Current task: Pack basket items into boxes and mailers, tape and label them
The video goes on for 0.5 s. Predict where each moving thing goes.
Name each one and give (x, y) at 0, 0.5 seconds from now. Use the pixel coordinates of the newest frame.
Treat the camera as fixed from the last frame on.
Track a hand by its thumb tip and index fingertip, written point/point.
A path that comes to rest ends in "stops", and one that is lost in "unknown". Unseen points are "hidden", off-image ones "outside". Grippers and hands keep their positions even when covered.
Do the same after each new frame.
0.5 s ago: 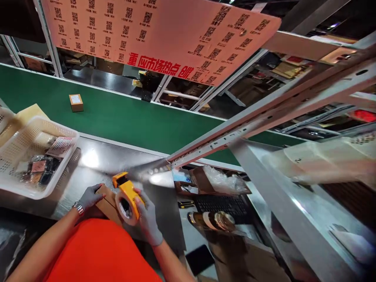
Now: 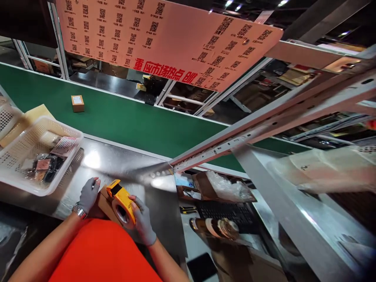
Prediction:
left hand: (100, 181)/(101, 182) (106, 187)/(103, 195)

